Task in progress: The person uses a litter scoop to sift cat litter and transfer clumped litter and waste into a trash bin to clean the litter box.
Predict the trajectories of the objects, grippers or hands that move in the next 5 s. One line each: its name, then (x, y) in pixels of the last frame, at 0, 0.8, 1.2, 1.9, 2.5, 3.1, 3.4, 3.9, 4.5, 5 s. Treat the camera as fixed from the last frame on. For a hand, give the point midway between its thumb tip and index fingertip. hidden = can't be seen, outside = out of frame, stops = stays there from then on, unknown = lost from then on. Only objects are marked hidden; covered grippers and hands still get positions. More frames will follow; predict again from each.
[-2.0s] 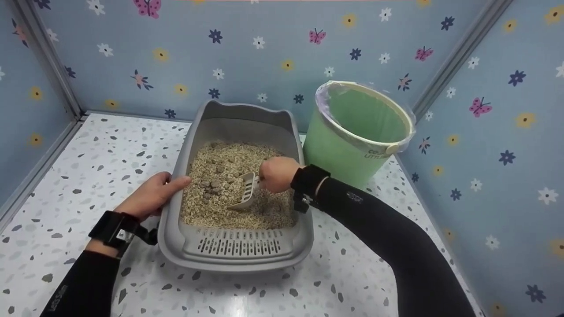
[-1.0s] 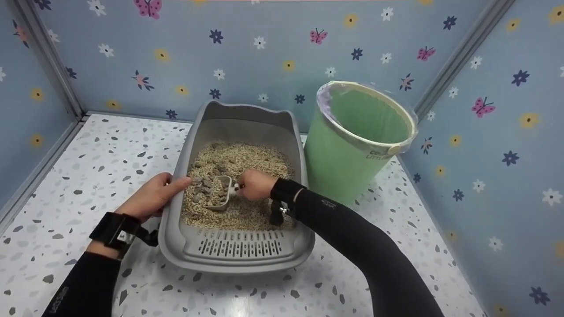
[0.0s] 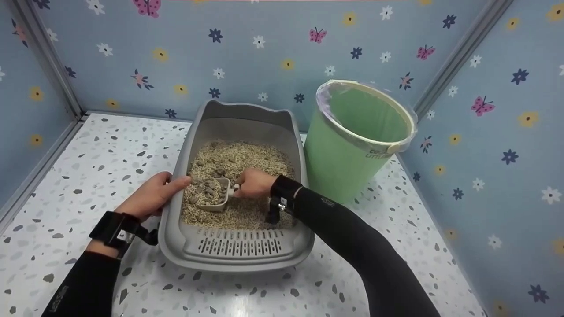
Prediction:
white slotted litter scoop: (214, 194) (215, 199) (215, 198) (214, 195) (212, 189) (212, 184) (211, 182) (212, 180) stops
bunch of small gray litter clumps: (208, 188) (213, 194) (214, 193) (214, 189) (213, 183) (213, 180) (212, 177) stops
right hand: (234, 190) (235, 195) (235, 193) (233, 192) (228, 184) (230, 185) (229, 182) (229, 182) (227, 178) (228, 177)

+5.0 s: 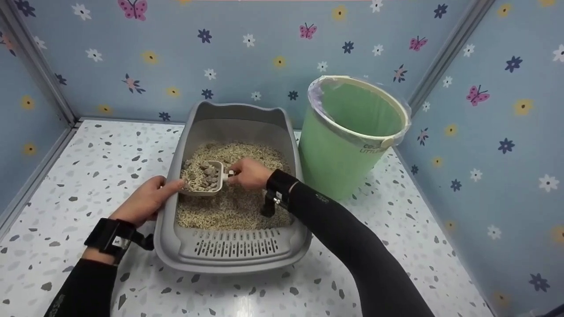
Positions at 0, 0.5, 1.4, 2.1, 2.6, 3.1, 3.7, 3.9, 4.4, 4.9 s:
white slotted litter scoop: (205, 178) (205, 181) (226, 154) (249, 147) (256, 149) (255, 143) (253, 142) (252, 141) (254, 142) (259, 155)
bunch of small gray litter clumps: (208, 174) (209, 179) (230, 155) (253, 147) (259, 151) (257, 144) (255, 144) (255, 143) (257, 143) (266, 154)
right hand: (223, 178) (223, 181) (250, 166) (272, 161) (276, 165) (273, 158) (270, 156) (270, 154) (273, 155) (282, 158)

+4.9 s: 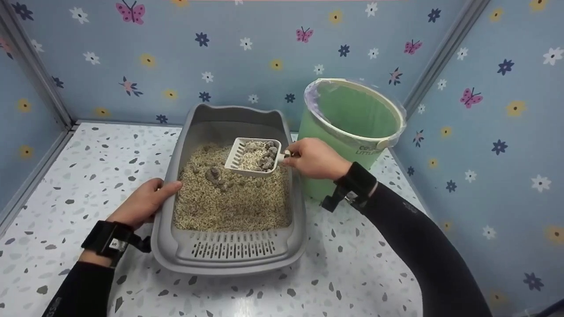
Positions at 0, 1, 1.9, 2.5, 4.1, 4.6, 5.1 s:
white slotted litter scoop: (256, 157) (264, 168) (249, 160) (246, 148) (251, 173) (259, 176) (267, 178)
bunch of small gray litter clumps: (264, 156) (267, 167) (248, 159) (245, 147) (251, 174) (260, 176) (268, 179)
right hand: (279, 160) (288, 165) (271, 164) (266, 158) (276, 170) unknown

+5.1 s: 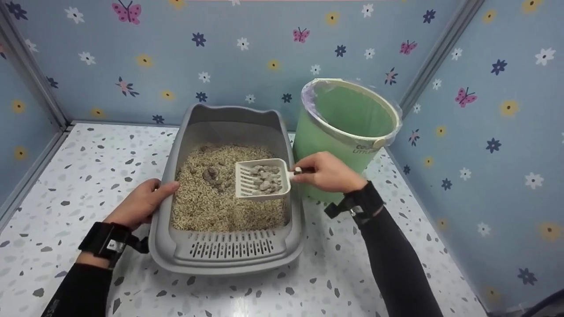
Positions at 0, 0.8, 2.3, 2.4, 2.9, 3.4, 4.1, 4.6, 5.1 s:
white slotted litter scoop: (265, 178) (266, 179) (266, 179) (267, 185) (256, 187) (255, 188) (272, 163) (335, 101) (360, 100)
bunch of small gray litter clumps: (266, 179) (265, 179) (267, 179) (270, 186) (258, 188) (256, 189) (276, 163) (336, 102) (363, 102)
right hand: (280, 176) (280, 176) (286, 180) (287, 182) (281, 186) (279, 186) (298, 164) (358, 115) (376, 113)

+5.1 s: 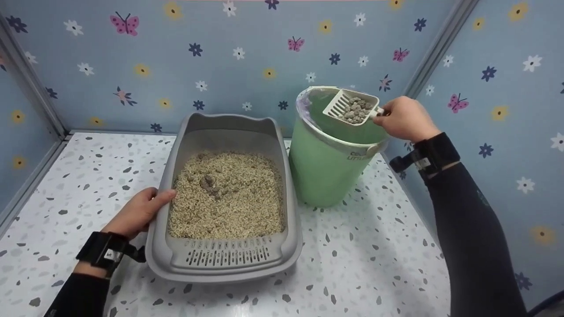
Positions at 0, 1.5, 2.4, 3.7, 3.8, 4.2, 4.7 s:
white slotted litter scoop: (353, 107) (343, 115) (320, 106) hidden hidden (276, 191) (272, 190)
right hand: (369, 120) (368, 114) (346, 116) (258, 154) (259, 155) (258, 158) (264, 157)

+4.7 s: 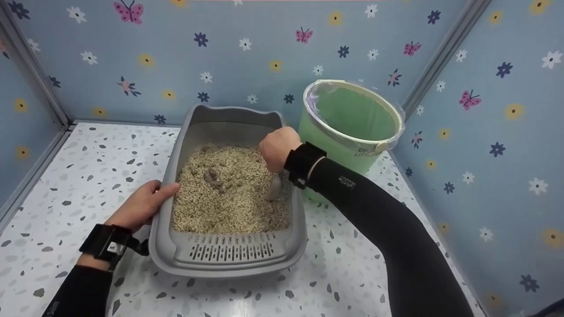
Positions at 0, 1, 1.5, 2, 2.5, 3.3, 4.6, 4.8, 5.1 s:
white slotted litter scoop: (277, 185) (273, 185) (269, 184) (257, 182) (246, 182) (231, 180) (214, 178) stops
large gray-brown litter clump: (211, 176) (211, 176) (211, 176) (211, 176) (211, 176) (201, 174) (194, 176) stops
right hand: (269, 152) (272, 154) (268, 158) (266, 157) (259, 164) (243, 167) (226, 172) stops

